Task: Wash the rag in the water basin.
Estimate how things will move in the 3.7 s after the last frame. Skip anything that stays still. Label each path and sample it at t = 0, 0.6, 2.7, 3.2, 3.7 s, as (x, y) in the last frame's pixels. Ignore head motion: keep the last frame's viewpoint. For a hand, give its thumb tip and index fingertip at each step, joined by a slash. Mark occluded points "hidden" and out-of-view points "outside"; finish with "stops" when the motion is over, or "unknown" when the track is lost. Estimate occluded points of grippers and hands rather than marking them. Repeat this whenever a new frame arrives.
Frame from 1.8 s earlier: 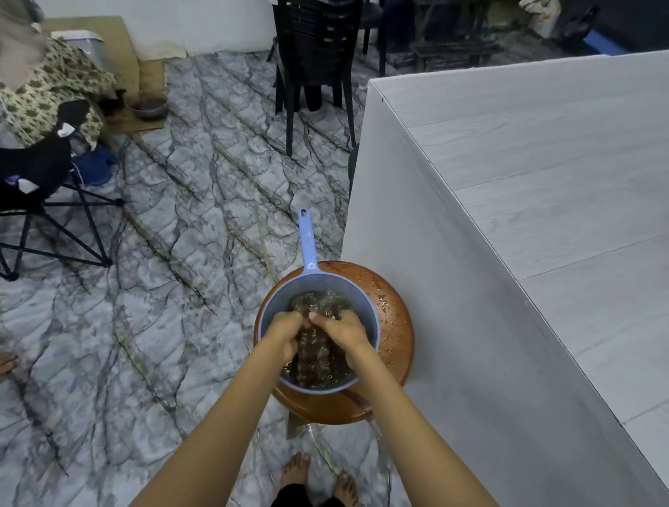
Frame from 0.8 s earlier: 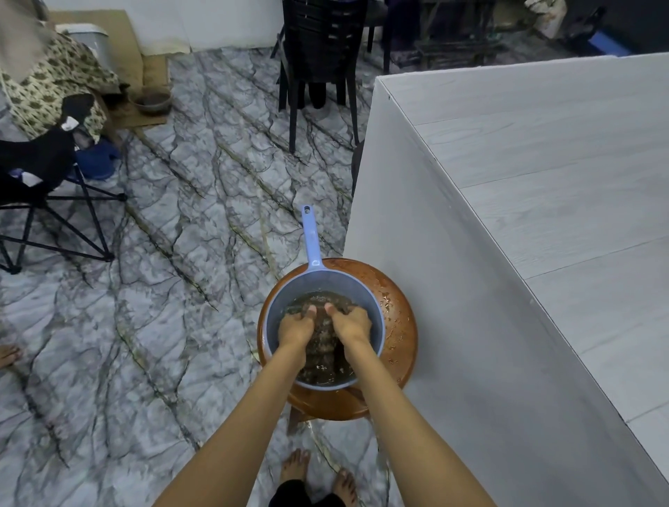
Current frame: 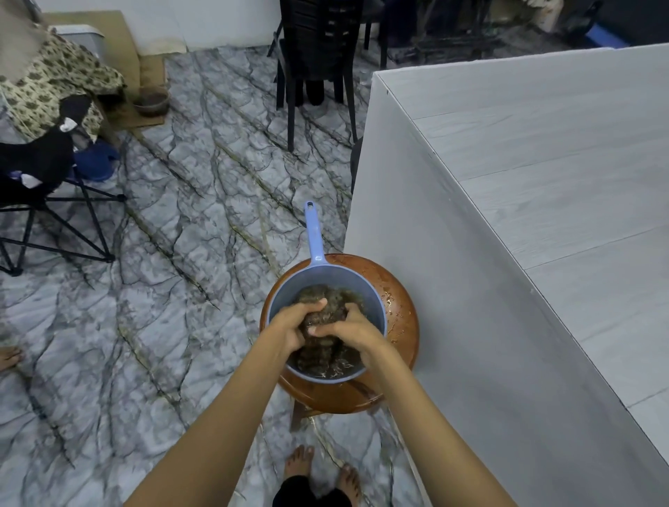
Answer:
brown knitted rag: (323, 324) (324, 328) (327, 327) (325, 323) (341, 327)
left hand: (330, 305)/(332, 306) (323, 301)/(307, 308) (358, 271)/(352, 279) (336, 267)/(339, 298) (366, 272)/(355, 286)
right hand: (314, 328)/(343, 306) (320, 341)/(326, 331) unknown

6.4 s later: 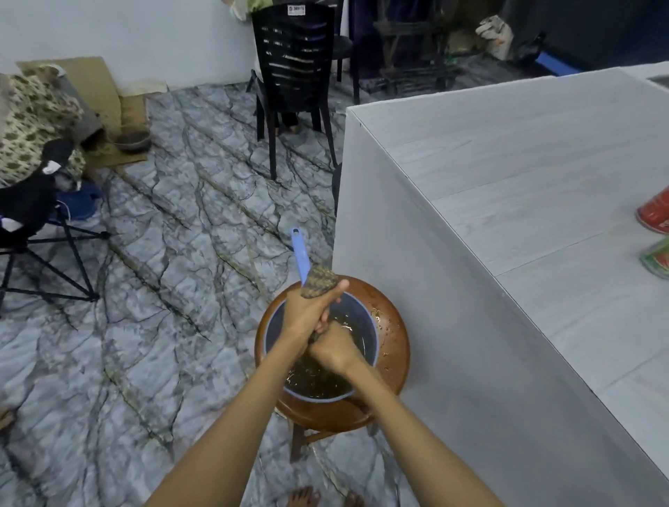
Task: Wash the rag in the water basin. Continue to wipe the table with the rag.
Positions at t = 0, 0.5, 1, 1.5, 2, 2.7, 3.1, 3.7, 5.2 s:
brown knitted rag: (319, 298) (310, 309) (390, 303) outside outside outside outside outside hidden
left hand: (347, 282)/(337, 301) (333, 286)/(333, 298) (403, 311)/(416, 300) outside outside outside outside outside outside

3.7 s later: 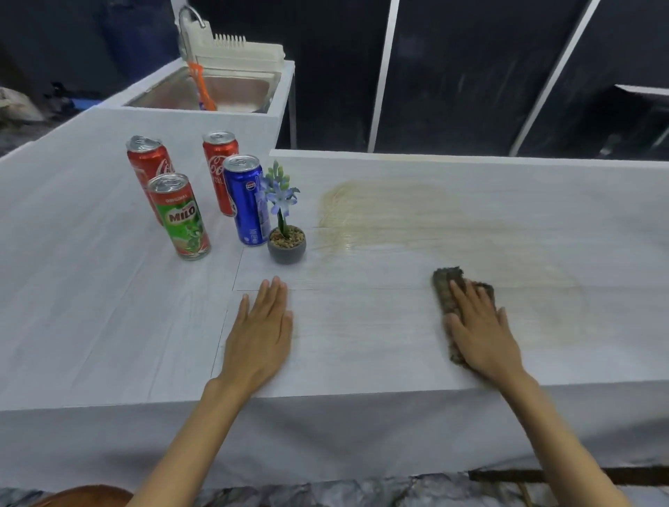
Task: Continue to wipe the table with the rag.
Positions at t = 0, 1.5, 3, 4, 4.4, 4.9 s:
brown knitted rag: (459, 303) (587, 292) (466, 244) (367, 197) (351, 182) (353, 193)
left hand: (288, 311)/(281, 275) (435, 286)/(419, 259) (404, 244)/(387, 226) (391, 233)/(366, 219) (356, 267)/(324, 250) (355, 266)/(324, 246)
right hand: (449, 307)/(457, 276) (588, 296)/(576, 267) (473, 252)/(447, 229) (369, 198)/(354, 184) (348, 181)/(337, 171) (351, 191)/(336, 182)

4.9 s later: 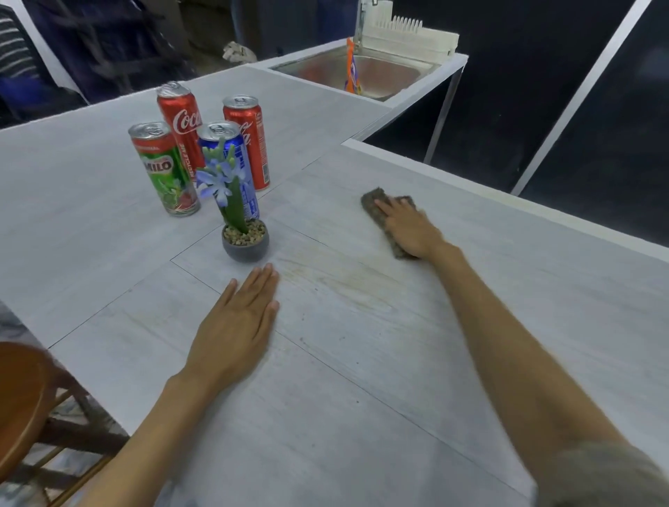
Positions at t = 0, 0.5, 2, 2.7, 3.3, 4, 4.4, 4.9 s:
brown knitted rag: (389, 217) (417, 255) (479, 331) (375, 205) (331, 245) (151, 332) (161, 305) (131, 289)
left hand: (274, 304)/(277, 262) (262, 312)/(280, 271) (258, 314)/(276, 280) (202, 287)/(228, 256) (200, 288)/(227, 255) (114, 293)/(171, 260) (82, 283)/(146, 253) (70, 275)/(132, 246)
right hand: (384, 214)/(376, 197) (413, 251)/(411, 227) (464, 325)/(483, 297) (367, 200)/(372, 187) (324, 245)/(325, 221) (106, 351)/(165, 295) (99, 310)/(173, 283) (70, 290)/(157, 256)

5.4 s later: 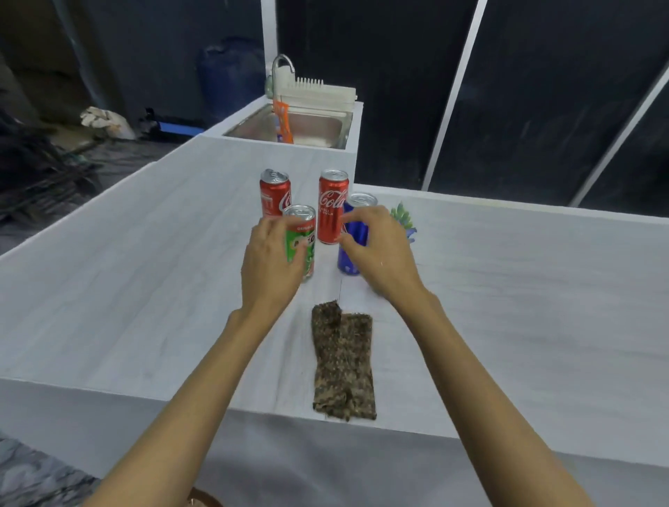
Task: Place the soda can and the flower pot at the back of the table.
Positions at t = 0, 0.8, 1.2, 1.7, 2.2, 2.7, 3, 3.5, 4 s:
green Milo can: (300, 243) (306, 239) (388, 158) (512, 185) (515, 196) (509, 194) stops
blue Pepsi can: (355, 234) (357, 232) (441, 159) (563, 192) (551, 198) (548, 194) stops
left hand: (303, 238)/(297, 216) (321, 233)/(306, 200) (412, 151)/(398, 109) (540, 173)/(526, 146) (535, 189)/(520, 166) (525, 189)/(512, 165) (534, 184)/(512, 148) (447, 140)/(431, 129) (304, 184)/(287, 161)
right hand: (340, 232)/(342, 214) (346, 219)/(364, 188) (441, 138)/(472, 115) (567, 172)/(591, 155) (554, 182)/(566, 166) (549, 181)/(559, 163) (548, 178)/(567, 149) (470, 145)/(467, 137) (338, 197)/(341, 164)

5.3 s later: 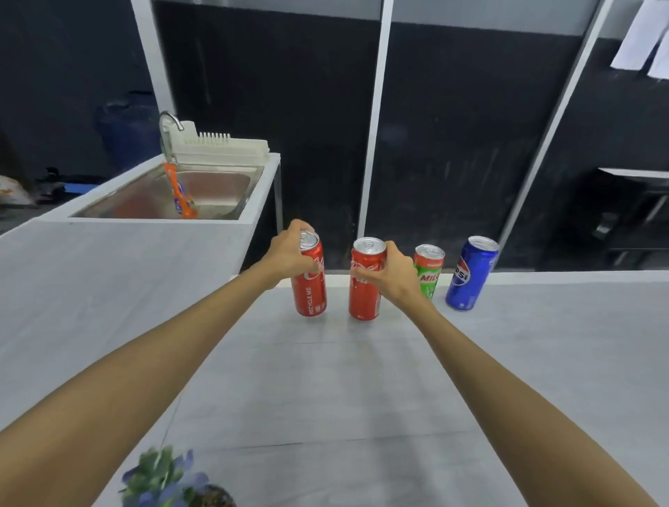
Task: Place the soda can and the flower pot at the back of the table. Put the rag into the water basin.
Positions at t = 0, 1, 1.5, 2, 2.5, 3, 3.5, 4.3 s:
small pot with blue flower: (193, 493) (193, 493) (193, 493) (210, 424) (245, 305) (247, 312) stops
left hand: (324, 265)/(313, 231) (262, 281)/(259, 266) outside/(131, 487) (163, 466)/(165, 415) (189, 381)/(191, 351) (186, 377)/(195, 354) outside outside
right hand: (352, 268)/(376, 249) (350, 316)/(362, 309) outside/(197, 485) (189, 447)/(220, 396) (231, 318)/(263, 287) (230, 334)/(276, 295) outside/(147, 506) unknown

